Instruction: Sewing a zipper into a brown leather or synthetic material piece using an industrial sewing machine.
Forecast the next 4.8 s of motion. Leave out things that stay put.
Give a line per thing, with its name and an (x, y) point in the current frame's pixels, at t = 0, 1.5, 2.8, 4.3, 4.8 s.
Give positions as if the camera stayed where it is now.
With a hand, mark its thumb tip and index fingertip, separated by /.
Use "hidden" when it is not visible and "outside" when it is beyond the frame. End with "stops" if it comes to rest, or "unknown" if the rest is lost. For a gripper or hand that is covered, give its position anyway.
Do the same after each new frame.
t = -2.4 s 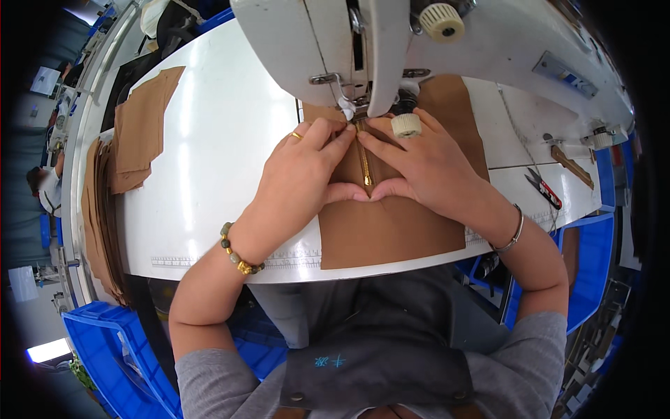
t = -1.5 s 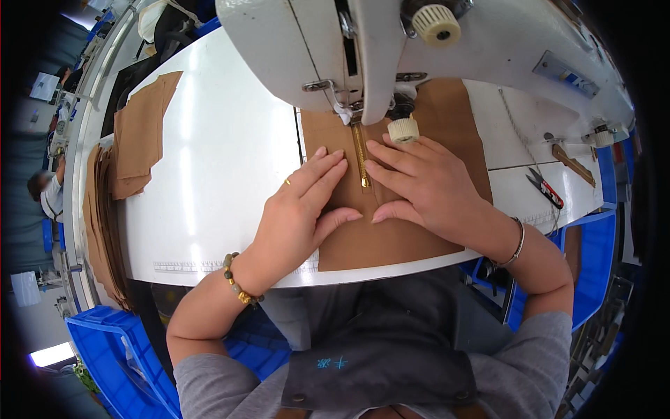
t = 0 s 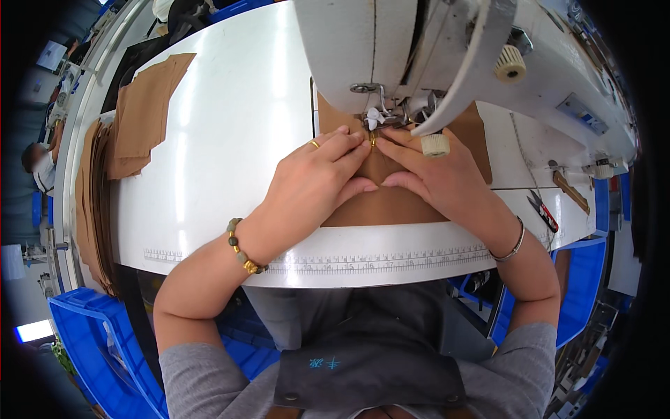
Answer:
left hand: (366, 186)/(366, 143) (369, 206)/(364, 149) (373, 191)/(368, 136) (377, 186)/(371, 136) (378, 185)/(370, 137)
right hand: (387, 187)/(382, 144) (381, 192)/(380, 146) (418, 186)/(421, 157) unknown

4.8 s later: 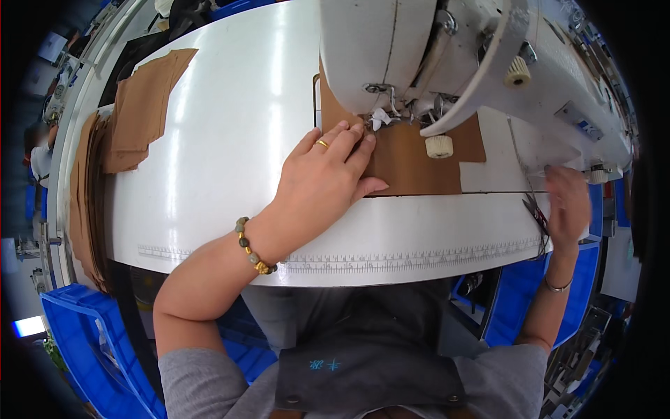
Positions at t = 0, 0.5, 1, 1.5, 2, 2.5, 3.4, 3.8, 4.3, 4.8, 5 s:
large brown panel with zipper pocket: (400, 141) (427, 157) (417, 181) (425, 189) (420, 188) (417, 186) (417, 182) (419, 179) (419, 178) (429, 168) (432, 163)
left hand: (377, 185)/(370, 137) (398, 265)/(400, 240) (375, 254)/(377, 227) (331, 181)/(322, 162) (369, 217)/(352, 152) (368, 210)/(350, 147) (367, 204)/(350, 142) (365, 202)/(350, 141) (366, 203)/(349, 142) (349, 176)/(362, 138) (359, 193)/(372, 151)
right hand: (560, 186)/(562, 173) (457, 212)/(466, 203) (388, 219)/(394, 190) (378, 206)/(376, 158) (382, 205)/(375, 151) (378, 194)/(380, 149) (378, 189)/(376, 140) (440, 101)/(437, 94) (426, 140)/(449, 138) (306, 246)/(355, 135) (254, 196)/(399, 61)

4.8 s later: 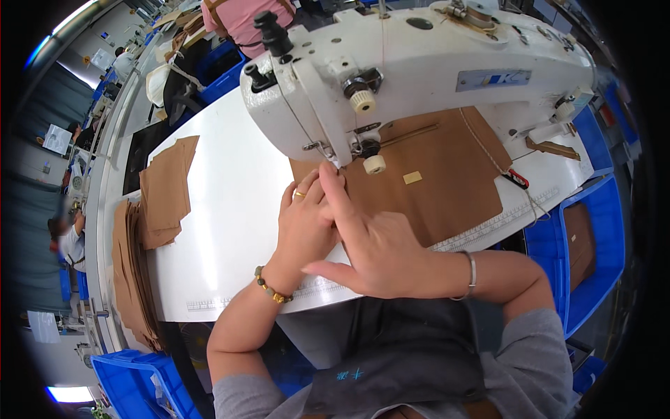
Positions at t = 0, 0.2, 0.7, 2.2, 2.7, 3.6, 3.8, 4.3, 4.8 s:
large brown panel with zipper pocket: (406, 180) (406, 175) (403, 172) (405, 251) (416, 238) (414, 272) (413, 272) (416, 273) (574, 190)
red and black thread snips: (515, 179) (515, 179) (515, 179) (429, 241) (412, 232) (380, 184) (368, 191) (546, 167) (546, 167)
left hand: (343, 209)/(343, 175) (355, 220)/(354, 183) (360, 226)/(366, 193) (357, 305)/(374, 290) (368, 292)/(386, 273) (368, 326)/(380, 313) (366, 326)/(379, 313) (354, 321)/(364, 313) (322, 297)/(318, 285)
right hand: (313, 268)/(316, 178) (261, 237)/(318, 122) (276, 272)/(271, 237) (403, 209)/(401, 169) (389, 219)/(355, 185) (391, 190)/(393, 181) (388, 193)/(390, 185) (477, 194)/(485, 178) (617, 235)/(609, 237)

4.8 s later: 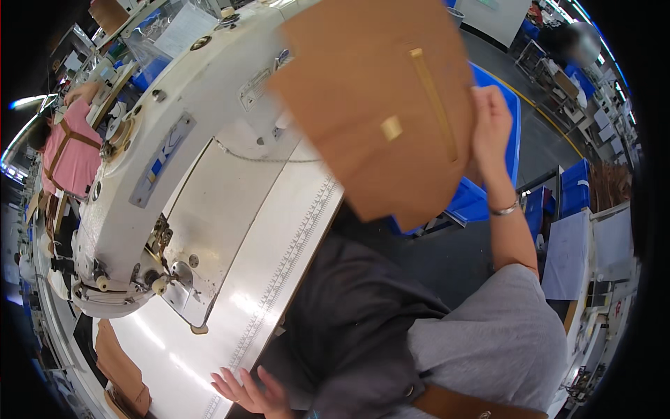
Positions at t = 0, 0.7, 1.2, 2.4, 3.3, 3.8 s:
large brown panel with zipper pocket: (382, 110) (438, 127) (438, 127) (438, 127) (438, 127) hidden
small brown fabric rectangle: hidden hidden hidden (158, 360) (242, 311) (247, 304)
brown zipper with gold teeth: (331, 100) (331, 101) (341, 136) (245, 319) (253, 304) (253, 296)
left hand: (252, 370)/(236, 367) (233, 373)/(214, 365) (217, 375)/(198, 366) (158, 381)/(160, 365) (196, 313)/(185, 291) (184, 297)/(173, 279)
right hand: (468, 94)/(461, 104) (379, 87)/(370, 79) (376, 97)/(366, 83) (264, 273)/(241, 276) (232, 291)/(218, 296) (232, 283)/(214, 293)

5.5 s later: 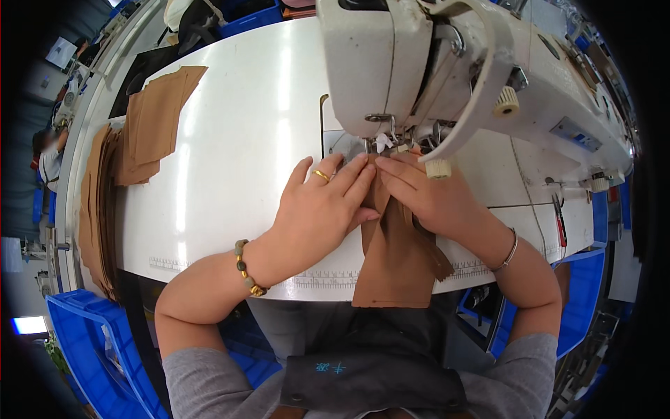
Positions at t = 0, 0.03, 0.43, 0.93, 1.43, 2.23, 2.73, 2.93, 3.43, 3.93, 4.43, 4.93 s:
brown zipper with gold teeth: (427, 239) (427, 237) (423, 227) hidden hidden (394, 220) (391, 224) (391, 224) (388, 224) (387, 225) (382, 228) (379, 228)
left hand: (364, 215)/(369, 167) (364, 210)/(368, 163) (367, 198)/(368, 156) (350, 304)/(369, 285) (357, 270)/(375, 239) (373, 232)/(371, 176) (379, 235)/(363, 167) (367, 235)/(366, 179) (366, 236)/(366, 176) (362, 235)/(367, 178) (358, 238)/(368, 181) (364, 229)/(368, 172)
right hand: (402, 194)/(384, 174) (403, 189)/(384, 169) (408, 180)/(384, 158) (396, 259)/(376, 242) (393, 315)/(381, 290) (395, 207)/(382, 192) (394, 212)/(384, 194) (393, 214)/(382, 197) (389, 201)/(381, 181) (393, 208)/(386, 185) (400, 221)/(382, 188) (389, 226)/(381, 183)

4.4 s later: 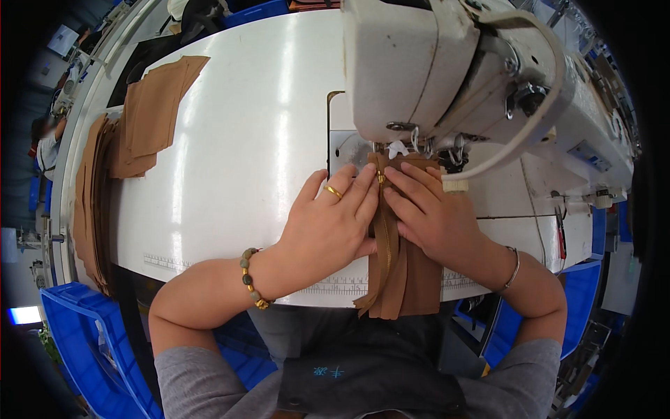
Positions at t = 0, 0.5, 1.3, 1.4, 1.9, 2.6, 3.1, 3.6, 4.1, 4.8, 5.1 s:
left hand: (359, 242)/(373, 184) (366, 233)/(374, 175) (366, 224)/(377, 175) (372, 239)/(391, 197) (370, 267)/(388, 234) (371, 266)/(387, 235) (372, 267)/(387, 237) (372, 268)/(386, 237) (373, 267)/(384, 240) (385, 271)/(389, 242) (380, 317)/(393, 284)
right hand: (404, 226)/(388, 192) (393, 231)/(387, 187) (399, 223)/(396, 187) (402, 238)/(403, 210) (397, 313)/(386, 305) (385, 207)/(398, 195) (447, 263)/(457, 255) (391, 213)/(394, 190) (382, 227)/(380, 181) (385, 224)/(383, 177) (383, 240)/(383, 180)

